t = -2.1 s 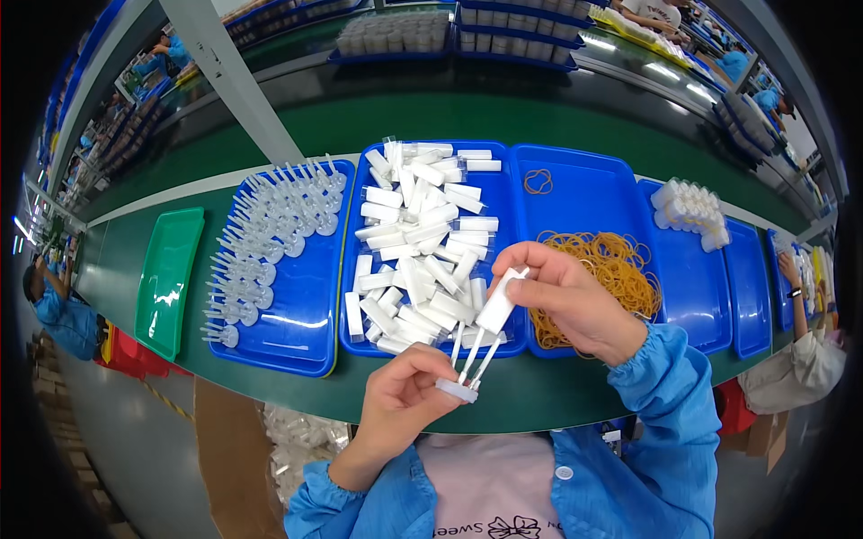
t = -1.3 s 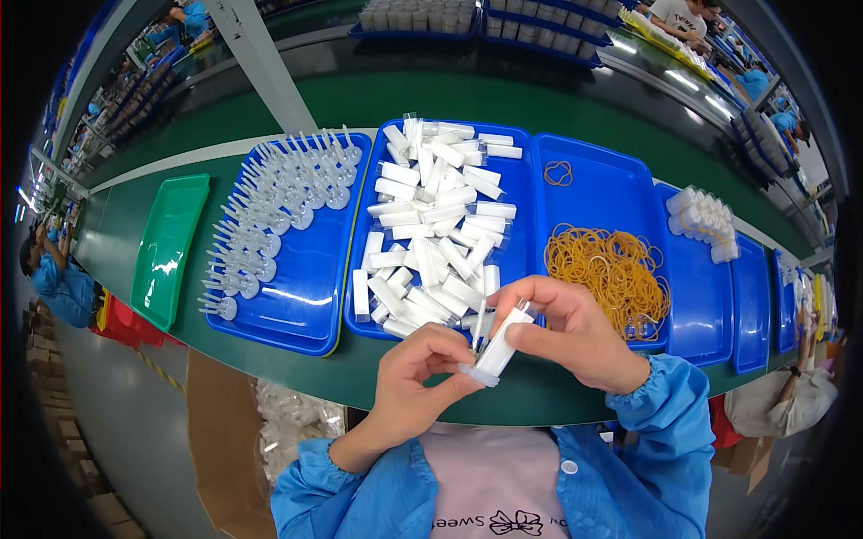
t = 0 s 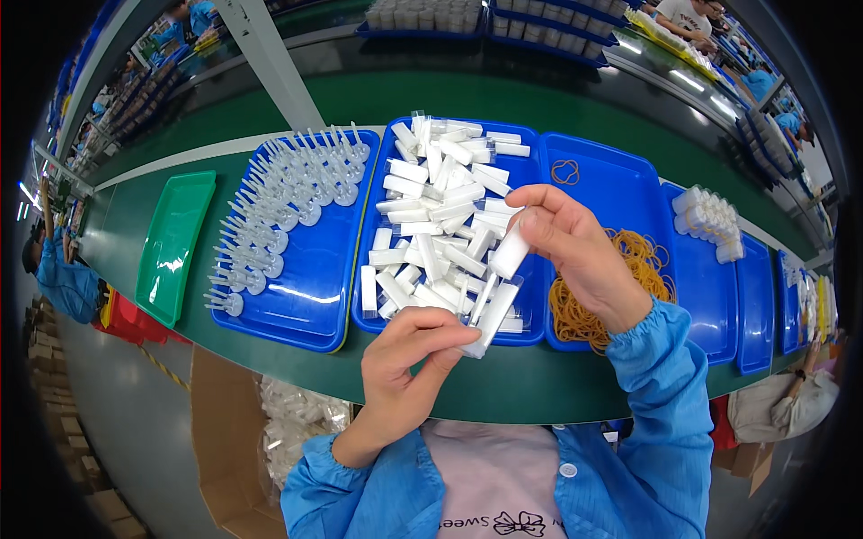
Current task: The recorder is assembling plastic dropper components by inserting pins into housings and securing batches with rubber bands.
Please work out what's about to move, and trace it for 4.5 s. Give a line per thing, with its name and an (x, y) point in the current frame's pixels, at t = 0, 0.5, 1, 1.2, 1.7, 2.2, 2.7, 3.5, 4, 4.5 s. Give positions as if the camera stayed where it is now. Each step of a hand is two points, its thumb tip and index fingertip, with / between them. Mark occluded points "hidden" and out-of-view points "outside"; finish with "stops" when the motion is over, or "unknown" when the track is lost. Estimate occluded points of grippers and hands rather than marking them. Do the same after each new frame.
grey pronged plastic base: (471, 346) (470, 357) (420, 318) (391, 308) (452, 348) (462, 358) (438, 338) (466, 374) (480, 379) (487, 384)
white plastic housing: (495, 313) (495, 325) (438, 283) hidden hidden hidden hidden hidden hidden hidden
white plastic housing: (512, 247) (507, 279) (426, 277) (411, 272) (479, 315) (488, 327) hidden hidden hidden hidden
white plastic housing: hidden hidden hidden (464, 255) (505, 243) (503, 277) (452, 299) (493, 335) (504, 345) hidden
white plastic housing: hidden hidden hidden hidden hidden hidden hidden (519, 262) (518, 302) (509, 347)
left hand: (459, 349)/(472, 332) (458, 353)/(466, 334) (416, 323)/(405, 301) (387, 312)/(381, 290) (441, 346)/(454, 334) (448, 358)/(469, 341) (426, 339)/(416, 318) (454, 374)/(470, 356) (453, 390)/(488, 375) (471, 385)/(476, 346)
right hand: (521, 217)/(508, 201) (513, 254)/(511, 239) (486, 245)/(486, 232) (476, 264)/(480, 252) (516, 219)/(501, 219) (512, 253)/(504, 254) (480, 284)/(472, 262) (526, 258)/(515, 257) (524, 301)/(515, 297) (510, 356)/(498, 345)

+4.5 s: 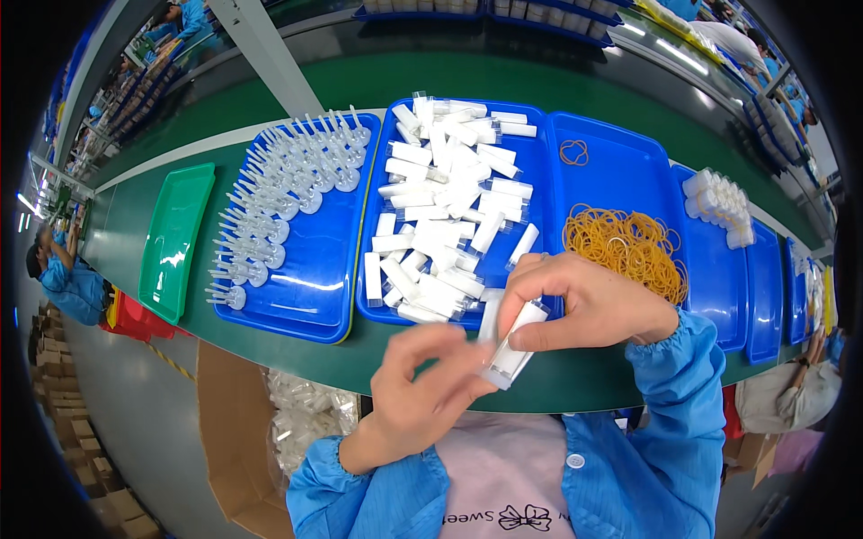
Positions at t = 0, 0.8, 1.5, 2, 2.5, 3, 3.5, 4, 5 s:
grey pronged plastic base: (496, 376) (453, 359) (483, 323) (459, 341) (463, 370) (468, 390) (498, 371) (517, 393) (725, 287)
white plastic housing: (519, 337) (456, 347) (482, 319) (459, 338) (459, 350) (468, 390) (498, 371) (517, 393) (725, 287)
yellow rubber band: (573, 154) (575, 154) (491, 311) (507, 358) (541, 377) (538, 380) (518, 381) (537, 406) (726, 289)
left hand: (480, 376)/(485, 338) (492, 390)/(495, 322) (505, 324)/(493, 293) (505, 369)/(495, 325) (443, 351)/(517, 320) (402, 384)/(520, 318) (518, 363)/(482, 275) (387, 307)/(442, 249) (354, 286)/(365, 273)
right hand: (520, 347)/(507, 335) (589, 152)/(591, 149) (490, 306)/(491, 303) (502, 415)/(494, 407) (657, 401)/(643, 378) (580, 385)/(566, 303) (510, 404)/(511, 333) (516, 420)/(523, 378) (716, 295)/(723, 282)

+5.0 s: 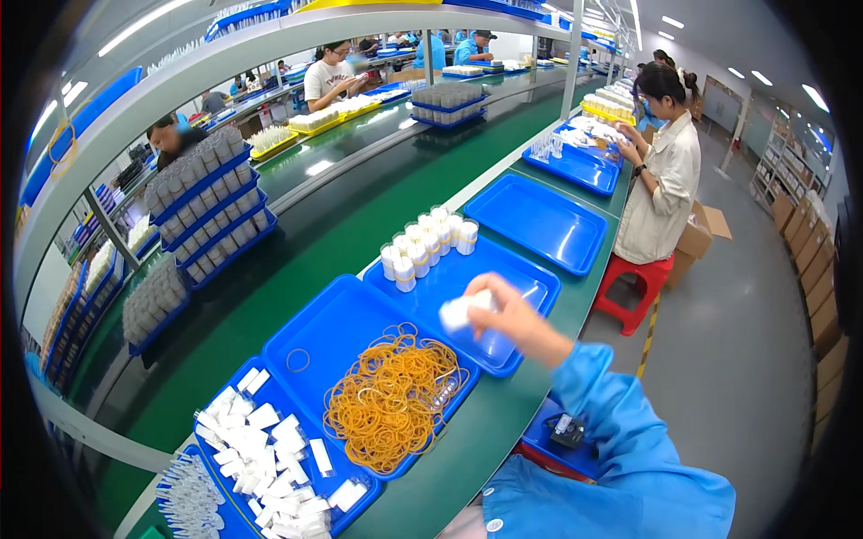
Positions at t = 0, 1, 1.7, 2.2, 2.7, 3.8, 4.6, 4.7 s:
grey pronged plastic base: (465, 313) (455, 247) hidden hidden hidden hidden hidden hidden
white plastic housing: (465, 313) (454, 239) hidden hidden hidden hidden hidden hidden
grey pronged plastic base: hidden outside outside outside outside outside (332, 538) outside
white plastic housing: hidden hidden hidden (299, 471) (309, 476) (301, 517) (321, 511) (322, 512)
left hand: outside outside outside outside outside outside outside/(319, 531) outside/(320, 532)
right hand: (462, 330)/(462, 310) (453, 241)/(459, 214) (331, 463)/(326, 468) (288, 453)/(282, 453) (296, 457)/(291, 457) (297, 473)/(273, 467) (280, 449)/(270, 447) (281, 454)/(272, 450)

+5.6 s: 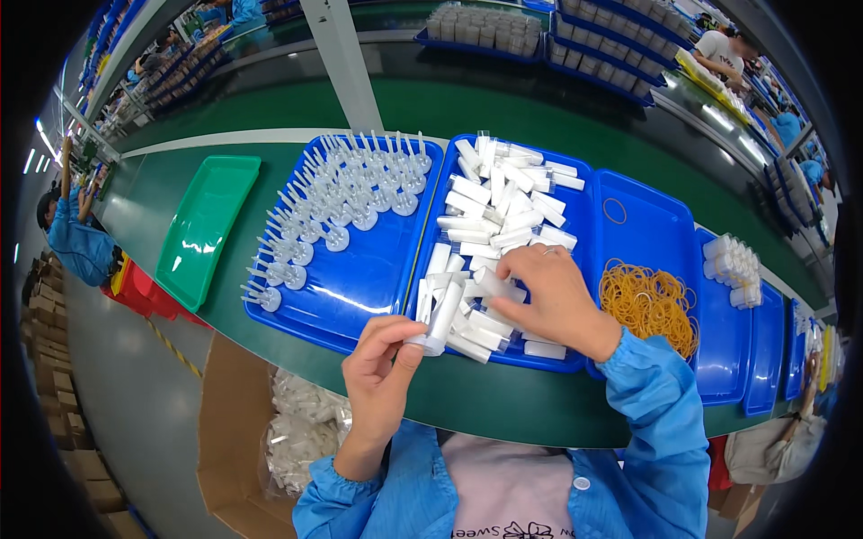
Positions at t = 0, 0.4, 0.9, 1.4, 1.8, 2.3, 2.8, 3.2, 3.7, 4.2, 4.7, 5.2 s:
grey pronged plastic base: (426, 344) (469, 356) (483, 362) (500, 404) (491, 420) (437, 365) (496, 402) (497, 409) (501, 434) (507, 420) (511, 415) (486, 382)
white plastic housing: (445, 307) (488, 322) (505, 330) hidden hidden hidden hidden hidden hidden hidden hidden hidden
white plastic housing: (496, 284) (515, 275) (519, 290) (551, 343) (522, 395) (454, 328) (520, 371) (521, 383) (525, 411) hidden hidden hidden
white plastic housing: hidden hidden hidden hidden hidden (480, 279) (534, 316) (539, 334) (536, 367) (524, 399) (510, 401) (485, 377)
yellow rubber band: (615, 210) (615, 210) (615, 210) (615, 210) (615, 210) (615, 210) (615, 210) (615, 210) (615, 210) (615, 210) (620, 211) (595, 242)
left hand: (419, 344)/(421, 327) (462, 355)/(471, 341) (471, 359)/(492, 346) (473, 417)/(512, 404) (483, 408)/(482, 388) (431, 365)/(430, 348) (481, 408)/(502, 398) (476, 421)/(504, 409) (477, 446)/(511, 438) (504, 430)/(481, 347) (542, 429)/(549, 402) (531, 408)/(514, 317)
right hand: (500, 302)/(506, 276) (528, 285)/(523, 260) (535, 289)/(524, 268) (568, 321)/(558, 315) (545, 369)/(535, 364) (507, 289)/(493, 271) (545, 295)/(534, 298) (548, 313)/(537, 314) (541, 354)/(533, 349) (535, 388)/(528, 382) (630, 216)/(632, 212) (613, 252)/(619, 251)

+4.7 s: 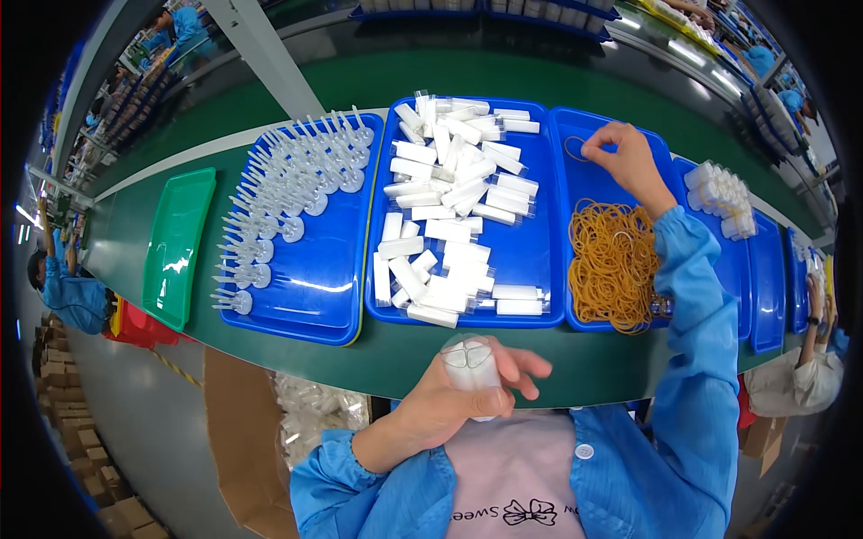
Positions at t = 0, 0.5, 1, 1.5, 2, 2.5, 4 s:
grey pronged plastic base: (475, 384) (447, 352) (497, 342) (433, 356) (506, 367) (729, 252) hidden
white plastic housing: (472, 369) (446, 346) (497, 339) (426, 336) (506, 367) (729, 252) hidden
yellow rubber band: (577, 148) (545, 184) (480, 353) (512, 349) (502, 363) (735, 255) hidden
left hand: (508, 397)/(519, 365) (499, 373)/(468, 278) (518, 356)/(511, 323) (383, 321)/(442, 312) (526, 369)/(496, 281) (466, 294)/(443, 244) (299, 215)/(298, 191)
right hand: (589, 153)/(592, 148) (569, 191)/(575, 189) (493, 428)/(481, 413) (636, 355)/(611, 346) (511, 379)/(501, 348) (734, 262)/(750, 247) (540, 275)/(528, 255)

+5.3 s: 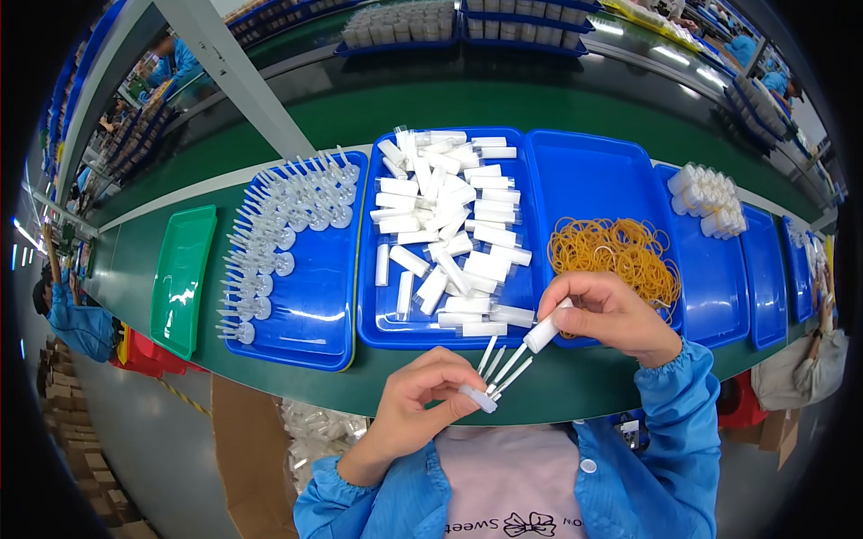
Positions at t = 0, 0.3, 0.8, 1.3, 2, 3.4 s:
grey pronged plastic base: (481, 395) (482, 400) (490, 401) (423, 360) (489, 386) (434, 352)
white plastic housing: (547, 327) (545, 339) (519, 378) (446, 328) (516, 357) (428, 314)
white plastic housing: hidden hidden hidden (517, 291) (537, 296) (443, 313)
left hand: (475, 400)/(482, 383) (480, 406)/(485, 391) (485, 402)/(482, 383) (422, 364)/(417, 350) (479, 393)/(495, 378) (431, 360)/(425, 342)
right hand: (556, 319)/(543, 316) (550, 334)/(540, 334) (526, 383)/(508, 360) (533, 298)/(527, 284) (545, 246)/(536, 277) (475, 259)/(473, 253)

